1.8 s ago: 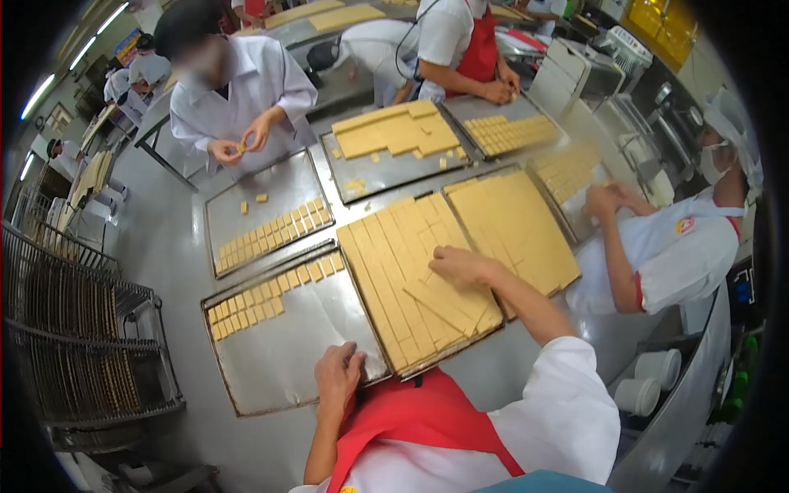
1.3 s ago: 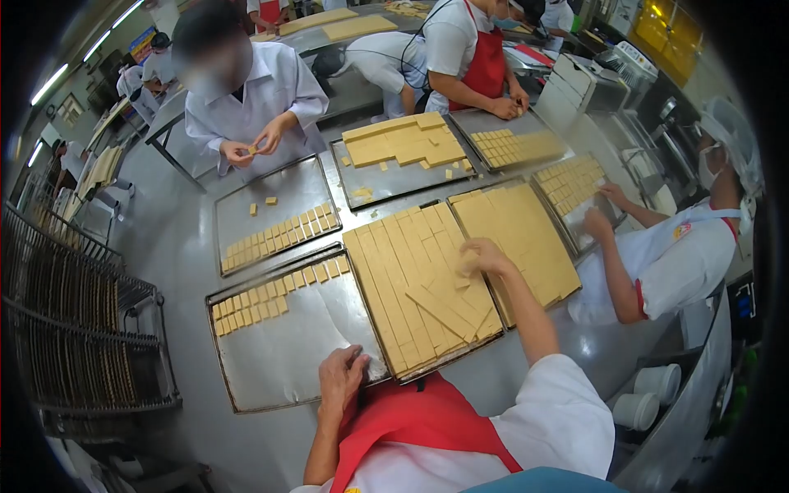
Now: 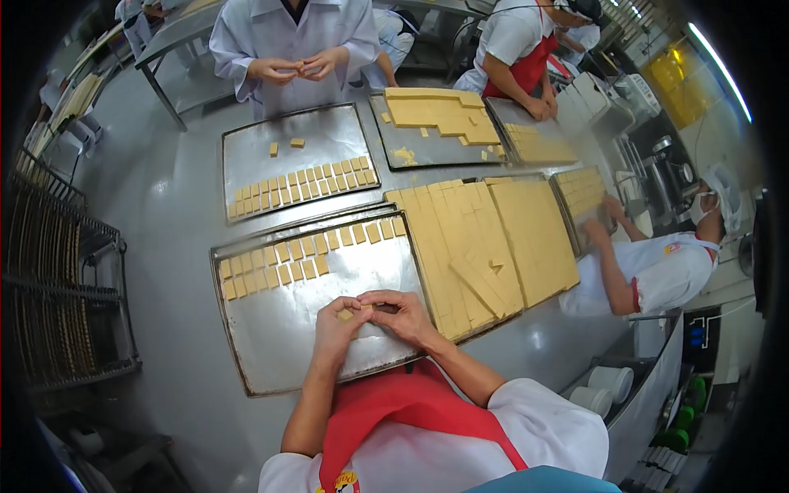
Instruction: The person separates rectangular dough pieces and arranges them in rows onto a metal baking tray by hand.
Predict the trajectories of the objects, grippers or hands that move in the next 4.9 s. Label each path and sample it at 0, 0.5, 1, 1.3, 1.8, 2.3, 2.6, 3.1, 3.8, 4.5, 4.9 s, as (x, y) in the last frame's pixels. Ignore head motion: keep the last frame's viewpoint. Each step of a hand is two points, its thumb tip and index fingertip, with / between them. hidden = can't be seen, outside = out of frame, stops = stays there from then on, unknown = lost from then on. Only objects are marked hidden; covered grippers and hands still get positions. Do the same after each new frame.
rectangular dough piece: hidden (371, 311) (335, 266) stops
rectangular dough piece: hidden (386, 301) (355, 264) (349, 258) stops
rectangular dough piece: hidden hidden hidden hidden hidden hidden hidden (368, 269) (358, 256) stops
rectangular dough piece: hidden hidden hidden hidden hidden hidden hidden (377, 268) (371, 254) stops
left hand: (371, 310)/(364, 308) (369, 319)/(363, 314) (341, 282)/(339, 277) (335, 278)/(336, 271) (334, 276)/(335, 270) (354, 279)/(345, 269) (361, 277)/(358, 266) (366, 273)/(363, 274) (357, 272)/(359, 264) (392, 285)/(386, 259) (392, 282)/(379, 271)
right hand: (369, 315)/(362, 301) (388, 312)/(383, 299) (357, 275)/(355, 263) (348, 271)/(348, 260) (346, 270)/(347, 259) (365, 286)/(362, 275) (373, 280)/(368, 269) (374, 280)/(368, 263) (378, 263)/(373, 253) (388, 272)/(383, 276) (395, 267)/(391, 265)

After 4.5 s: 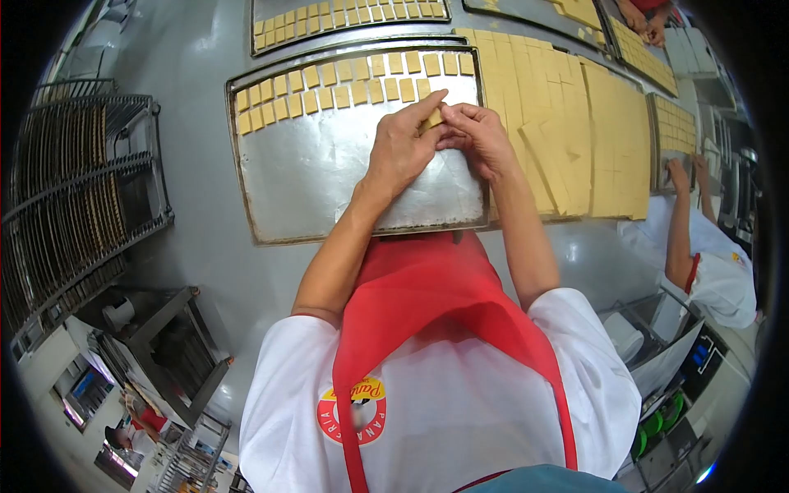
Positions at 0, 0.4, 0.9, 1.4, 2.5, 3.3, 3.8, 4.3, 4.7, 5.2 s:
rectangular dough piece: (435, 117) (442, 110) (457, 90) stops
rectangular dough piece: hidden hidden hidden hidden (569, 136) (470, 119) (470, 93) stops
rectangular dough piece: hidden hidden hidden hidden hidden (442, 132) (439, 129) (386, 152) (250, 160) (245, 143)
left hand: (445, 129)/(442, 94) (445, 126)/(432, 109) (436, 106)/(438, 102) (440, 107)/(444, 99) (476, 162)/(468, 153) (435, 137)/(437, 135) (431, 134)/(433, 131) (382, 164)/(378, 158) (250, 172)/(246, 166) (247, 160)/(247, 154)
right hand: (443, 111)/(435, 117) (453, 108)/(448, 105) (463, 104)/(463, 92) (469, 106)/(469, 94) (570, 136)/(572, 118) (468, 133)/(467, 112) (471, 104)/(475, 83) (473, 110)/(475, 89) (391, 191)/(387, 179) (385, 192)/(385, 178)

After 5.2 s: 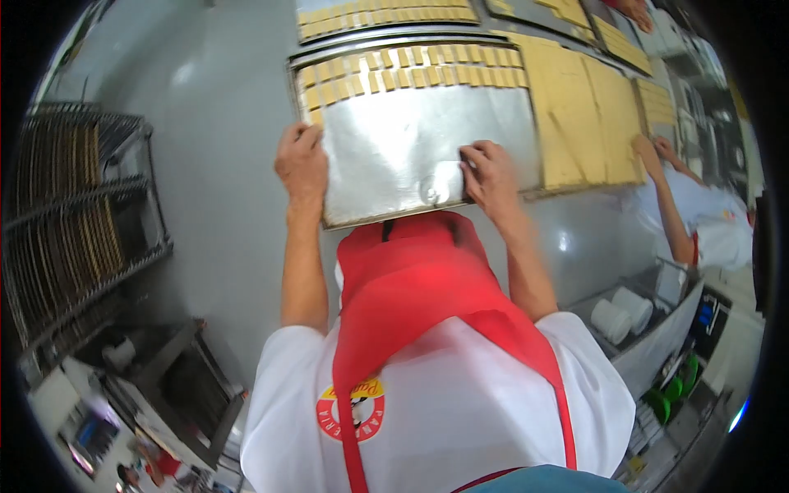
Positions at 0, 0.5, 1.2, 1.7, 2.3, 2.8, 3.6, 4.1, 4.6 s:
rectangular dough piece: hidden hidden (574, 120) (577, 116) (443, 144) (390, 144) (346, 113) stops
left hand: (317, 136)/(318, 130) (336, 144)/(326, 133) (461, 174)/(453, 166) (490, 170)/(476, 156) (422, 152)/(421, 145) (380, 148)/(380, 147) (332, 131)/(332, 124) (342, 129)/(330, 113) (363, 122)/(361, 112)
right hand: (467, 165)/(467, 151) (550, 131)/(545, 112) (585, 132)/(573, 110) (581, 114)/(577, 97) (441, 165)/(436, 139) (389, 157)/(379, 137) (355, 121)/(350, 115) (362, 124)/(353, 112) (376, 127)/(371, 113)

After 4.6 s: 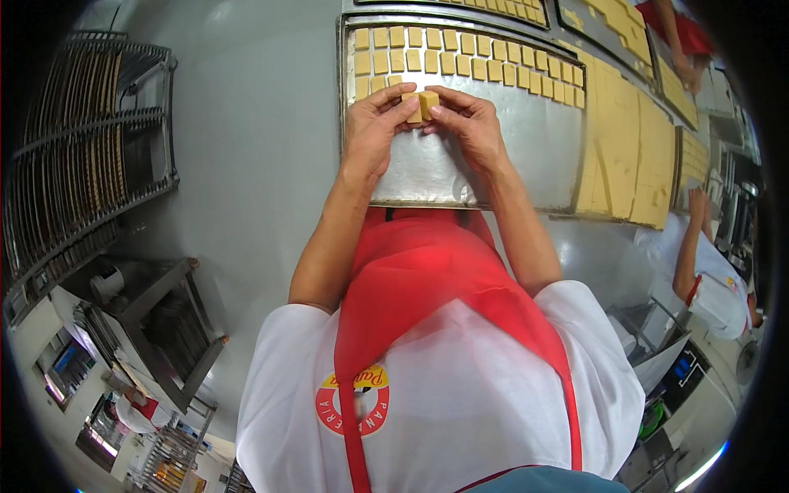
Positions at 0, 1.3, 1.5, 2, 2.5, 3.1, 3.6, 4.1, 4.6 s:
rectangular dough piece: (429, 105) (431, 88) stops
rectangular dough piece: hidden hidden hidden (432, 111) (458, 106) (461, 91) stops
left hand: (416, 100)/(415, 89) (413, 99)/(415, 93) (413, 99)/(415, 91) (442, 115)/(443, 81) (465, 122)/(445, 108) (444, 104)/(446, 102) (452, 107)/(449, 98) (510, 141)/(503, 128) (542, 165)/(535, 152)
right hand: (429, 109)/(424, 92) (434, 98)/(435, 86) (434, 96)/(435, 86) (449, 102)/(444, 105) (471, 108)/(466, 102) (465, 102)/(467, 95) (488, 121)/(489, 97) (610, 160)/(597, 132) (613, 158)/(604, 142)

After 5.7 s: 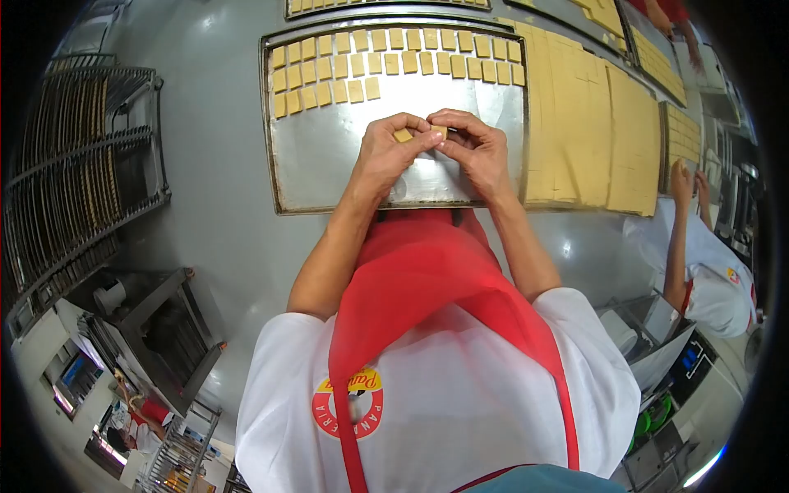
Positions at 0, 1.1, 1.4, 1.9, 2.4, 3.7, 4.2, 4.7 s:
rectangular dough piece: (439, 133) (406, 88) stops
rectangular dough piece: hidden hidden hidden (443, 109) (460, 93) (441, 90) stops
rectangular dough piece: hidden hidden hidden hidden hidden (458, 119) (478, 108) (474, 93)
left hand: (438, 136)/(435, 133) (386, 105)/(389, 95) (408, 106)/(392, 86) (437, 101)/(432, 92) (428, 97)/(425, 90) (476, 128)/(470, 93) (474, 121)/(462, 108) (457, 107)/(459, 103)
right hand: (437, 143)/(436, 119) (411, 98)/(408, 89) (422, 106)/(422, 92) (444, 119)/(440, 100) (456, 105)/(458, 84) (470, 115)/(460, 120) (484, 112)/(478, 106) (477, 105)/(476, 94)

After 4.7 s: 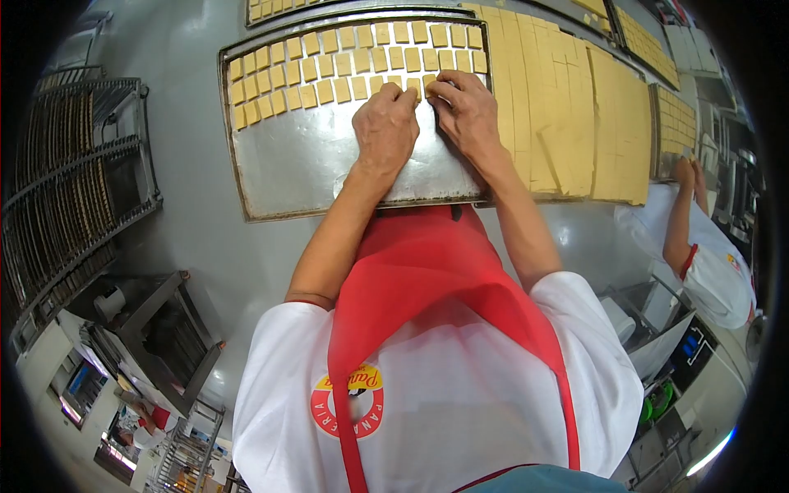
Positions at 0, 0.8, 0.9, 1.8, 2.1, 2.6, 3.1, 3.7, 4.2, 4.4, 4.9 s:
rectangular dough piece: hidden hidden hidden hidden hidden (459, 113) (447, 89) stops
rectangular dough piece: hidden hidden hidden (463, 123) (454, 121) (470, 116) (466, 91) stops
rectangular dough piece: hidden hidden hidden hidden (430, 126) (421, 118) hidden hidden (445, 127) (451, 120) (451, 115)
rectangular dough piece: hidden hidden hidden hidden hidden hidden hidden hidden (452, 125) (459, 122) (480, 91)
left hand: (411, 102)/(413, 98) (430, 116)/(425, 104) (434, 118)/(428, 106) (476, 143)/(458, 103) (451, 125)/(447, 113) (455, 115)/(449, 114) (446, 107)/(447, 102) (451, 114)/(454, 86) (466, 134)/(457, 94) (453, 137)/(441, 117) (446, 126)/(441, 115)
right hand: (433, 98)/(431, 86) (558, 148)/(540, 127) (558, 149)/(541, 128) (472, 135)/(465, 109) (455, 136)/(450, 114) (465, 126)/(466, 102) (474, 105)/(470, 90) (472, 103)/(468, 89) (464, 123)/(459, 123) (465, 127)/(461, 124) (486, 104)/(487, 93)

